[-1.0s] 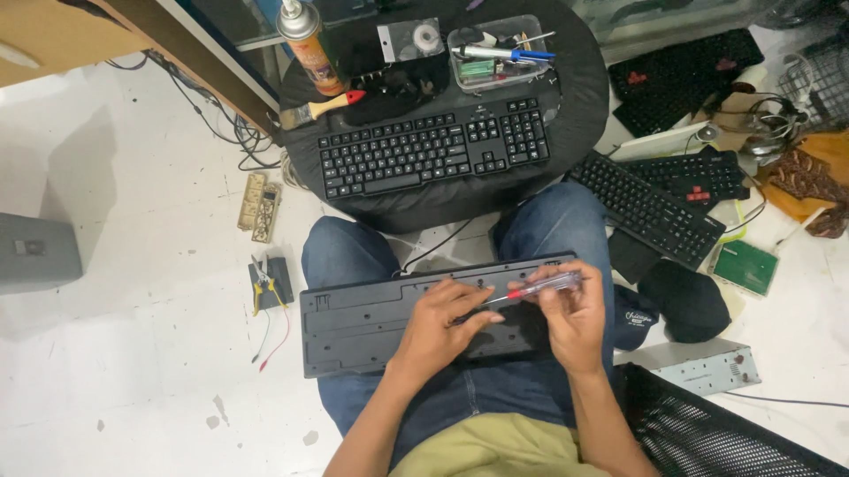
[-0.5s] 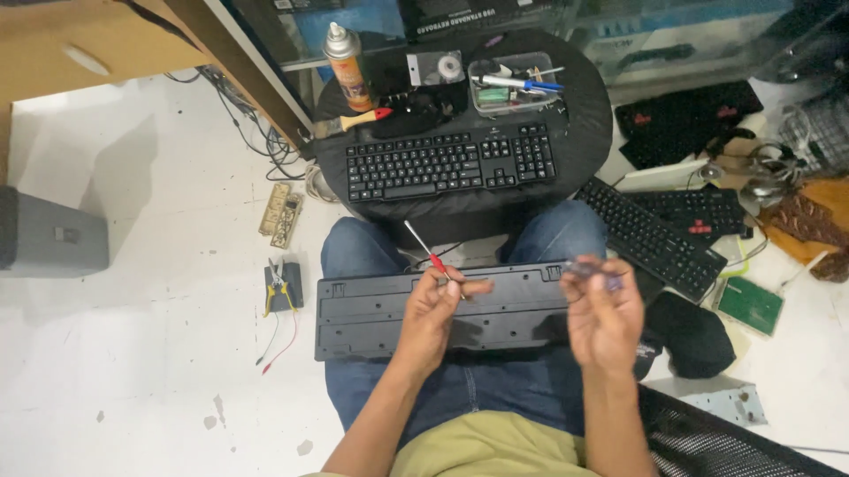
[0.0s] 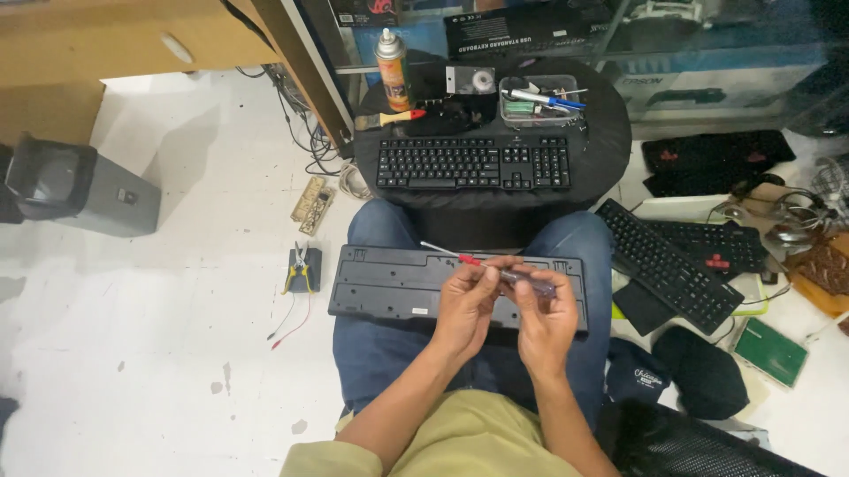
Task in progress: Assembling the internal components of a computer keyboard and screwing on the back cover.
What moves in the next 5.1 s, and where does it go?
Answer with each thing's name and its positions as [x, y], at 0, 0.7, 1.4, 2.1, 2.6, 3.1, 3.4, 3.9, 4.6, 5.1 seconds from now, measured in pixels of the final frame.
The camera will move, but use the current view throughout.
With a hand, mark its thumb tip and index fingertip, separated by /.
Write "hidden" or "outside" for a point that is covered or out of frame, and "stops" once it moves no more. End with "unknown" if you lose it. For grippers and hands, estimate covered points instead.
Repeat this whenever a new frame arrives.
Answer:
black keyboard with white label on its back cover: [454, 288] [454, 288] [464, 285] [462, 248] [460, 250] stops
translucent purple screwdriver handle: [528, 282] [572, 272] [613, 284] [624, 245] [653, 252] [576, 210] [575, 208] [599, 215] [694, 245] [686, 245]
metal screwdriver shaft with red collar: [452, 254] [519, 270] hidden hidden [614, 284] [531, 216] [526, 216] [543, 216] [640, 238] [629, 242]
left hand: [499, 267]/[504, 262] [546, 273]/[552, 230] [338, 251]/[338, 255] [332, 221]/[330, 220] [335, 222]/[302, 205] [480, 227]/[487, 214] [492, 227]/[498, 214] [524, 236]/[526, 209] [582, 239]/[586, 232] [582, 245]/[587, 248]
right hand: [523, 281]/[534, 276] [578, 263]/[572, 260] [590, 276]/[605, 271] [601, 236]/[616, 230] [673, 235]/[674, 223] [576, 202]/[594, 195] [570, 202]/[590, 195] [599, 206]/[615, 201] [721, 248]/[715, 234] [705, 244]/[702, 232]

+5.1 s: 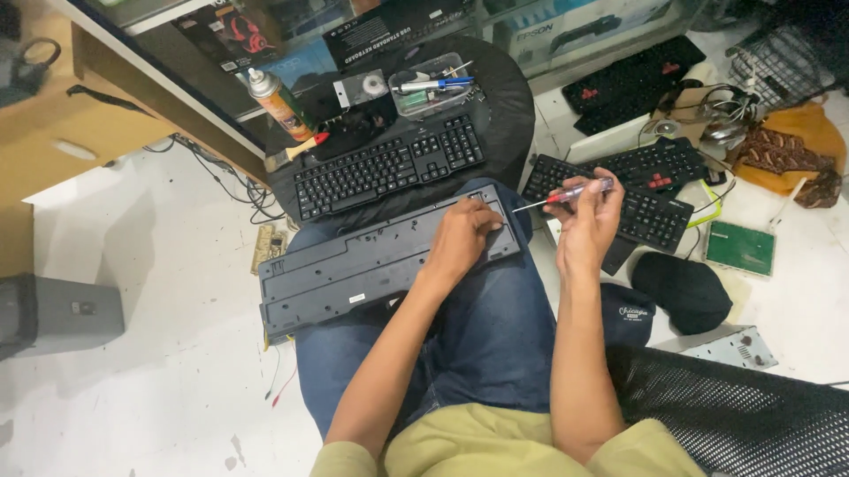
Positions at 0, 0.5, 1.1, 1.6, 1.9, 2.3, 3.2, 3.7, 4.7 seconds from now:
translucent purple screwdriver handle: [588, 189] [592, 191] [570, 191] [546, 199] [540, 201] [520, 201] [498, 202] [499, 201] [504, 194]
metal screwdriver shaft with red collar: [537, 204] [541, 204] [526, 208] [515, 213] [511, 213] [500, 215] hidden hidden hidden
left hand: [496, 221]/[501, 223] [492, 228]/[500, 224] [494, 228]/[502, 222] [494, 228]/[500, 220] [495, 228]/[501, 219] [492, 230]/[499, 220] [489, 232]/[493, 222] [489, 230]/[495, 220] [498, 279]/[481, 279]
right hand: [602, 184]/[600, 172] [606, 185]/[604, 174] [578, 189]/[584, 166] [546, 204]/[550, 179] [537, 206]/[543, 181] [502, 208]/[515, 177] [484, 210]/[488, 180] [485, 208]/[493, 179] [505, 204]/[506, 172]

